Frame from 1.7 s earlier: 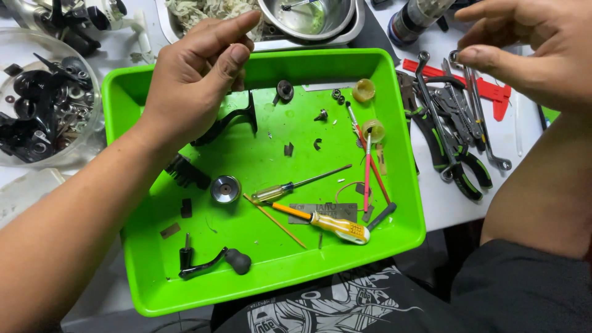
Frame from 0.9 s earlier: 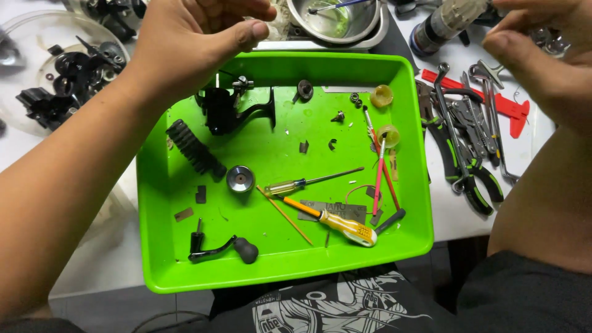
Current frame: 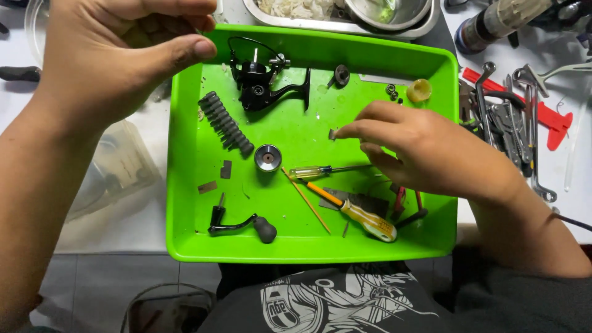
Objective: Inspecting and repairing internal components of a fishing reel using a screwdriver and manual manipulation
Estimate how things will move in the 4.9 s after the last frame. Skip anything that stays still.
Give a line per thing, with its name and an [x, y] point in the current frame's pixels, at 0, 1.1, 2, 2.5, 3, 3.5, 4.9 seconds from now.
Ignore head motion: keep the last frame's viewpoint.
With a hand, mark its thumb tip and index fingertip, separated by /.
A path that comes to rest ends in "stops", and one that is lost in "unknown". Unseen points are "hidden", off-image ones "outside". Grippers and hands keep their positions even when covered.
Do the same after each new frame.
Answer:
clear-handled screwdriver: [335, 169] [327, 174] outside outside [541, 126] [425, 223] [418, 75]
dark folded sandpaper strip: [411, 218] [411, 218] [411, 218] [411, 218] [411, 218] [432, 224] [365, 82]
left hand: [214, 50]/[207, 9] [294, 6]/outside [286, 4]/outside [285, 7]/outside [285, 7]/outside [282, 7]/outside [310, 45]/[281, 32]
right hand: [364, 149]/[339, 138] [337, 173]/[346, 169] outside outside [553, 142]/[590, 155] [449, 238]/[422, 217] [387, 97]/[385, 91]

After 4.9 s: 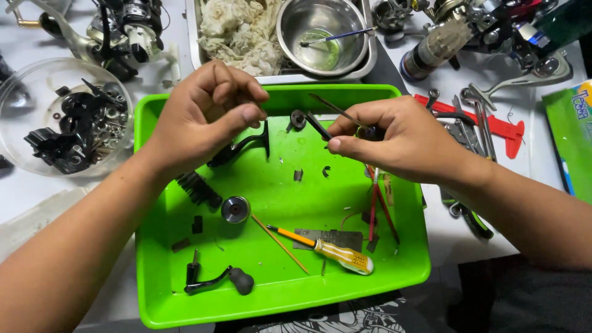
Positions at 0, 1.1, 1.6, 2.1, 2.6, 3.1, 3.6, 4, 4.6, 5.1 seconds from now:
clear-handled screwdriver: [357, 123] [298, 121] [296, 114] [298, 114] [298, 115] [295, 110] [290, 110] [291, 93] [293, 66] [277, 105]
dark folded sandpaper strip: [318, 128] [271, 104] [269, 100] [269, 104] [271, 105] [266, 98] [263, 105] [280, 119] [236, 72] [230, 73]
left hand: [252, 112]/[222, 107] [252, 104]/[216, 101] [254, 104]/[214, 103] [253, 104]/[213, 101] [251, 102]/[213, 101] [251, 102]/[210, 98] [253, 102]/[218, 107] [266, 118]/[261, 128] [227, 74]/[192, 73] [217, 71]/[185, 71]
right hand: [332, 146]/[331, 140] [306, 129]/[281, 103] [301, 126]/[280, 96] [304, 128]/[281, 99] [297, 125]/[286, 105] [300, 119]/[288, 102] [302, 114]/[285, 100] [313, 119]/[286, 111] [322, 87]/[297, 60] [273, 115]/[248, 70]

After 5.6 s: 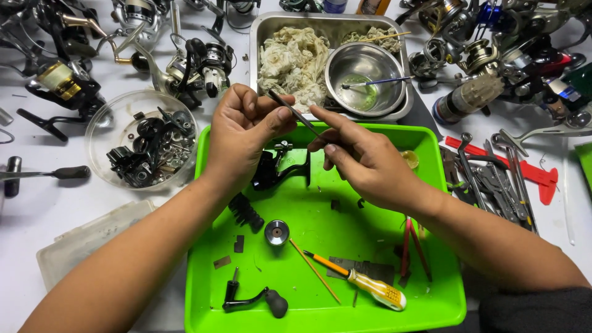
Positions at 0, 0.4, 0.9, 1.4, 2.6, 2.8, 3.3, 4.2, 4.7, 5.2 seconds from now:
clear-handled screwdriver: [326, 140] [328, 143] [326, 143] [329, 142] hidden hidden hidden hidden hidden [335, 108]
dark folded sandpaper strip: [290, 109] [291, 107] [291, 107] [291, 110] [301, 124] [300, 125] [300, 126] [312, 131] [299, 125] [322, 94]
left hand: [283, 113]/[252, 111] [280, 110]/[248, 110] [281, 110]/[252, 111] [285, 111]/[251, 114] [300, 127]/[263, 122] [303, 127]/[267, 124] [304, 128]/[266, 124] [304, 127]/[266, 122] [305, 126]/[267, 117] [267, 102]/[281, 101]
right hand: [327, 150]/[311, 108] [332, 148]/[315, 109] [329, 148]/[308, 114] [327, 147]/[306, 116] [317, 142]/[322, 139] [317, 143]/[322, 138] [318, 139]/[317, 134] [321, 136]/[318, 132] [322, 139]/[316, 126] [341, 121]/[337, 97]

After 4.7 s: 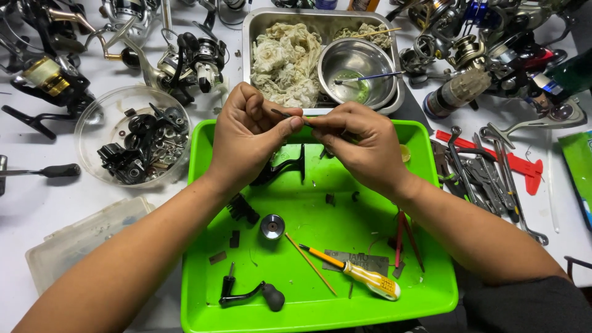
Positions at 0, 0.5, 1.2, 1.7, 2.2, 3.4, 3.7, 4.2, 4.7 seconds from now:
clear-handled screwdriver: hidden [329, 101] [316, 117] [316, 115] hidden [316, 118] [316, 120] stops
dark folded sandpaper strip: [294, 117] [316, 87] [301, 109] [303, 109] [300, 116] [302, 114] [304, 117] stops
left hand: [299, 118]/[262, 111] [262, 95]/[275, 95] [285, 108]/[284, 86] [291, 113]/[284, 82] [306, 130]/[303, 104] [303, 123]/[304, 107] [301, 126]/[303, 112] [303, 132]/[307, 119] [303, 130]/[309, 115]
right hand: [317, 132]/[310, 118] [335, 114]/[331, 89] [326, 126]/[315, 109] [329, 124]/[316, 110] [328, 125]/[315, 117] [330, 121]/[319, 118] [330, 122]/[317, 120] [330, 125]/[316, 127] [330, 123]/[318, 125]

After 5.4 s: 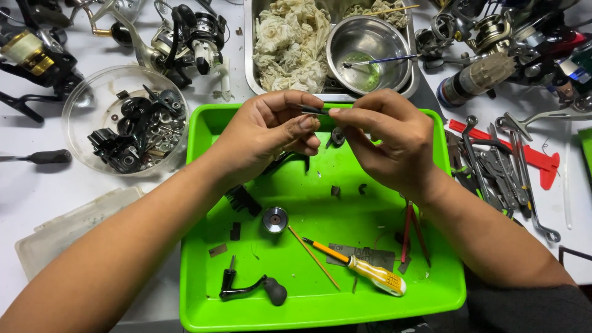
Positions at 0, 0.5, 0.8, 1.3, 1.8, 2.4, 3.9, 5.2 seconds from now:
left hand: [313, 121]/[321, 105] [317, 124]/[323, 107] [318, 124]/[320, 103] [322, 129]/[321, 105] stops

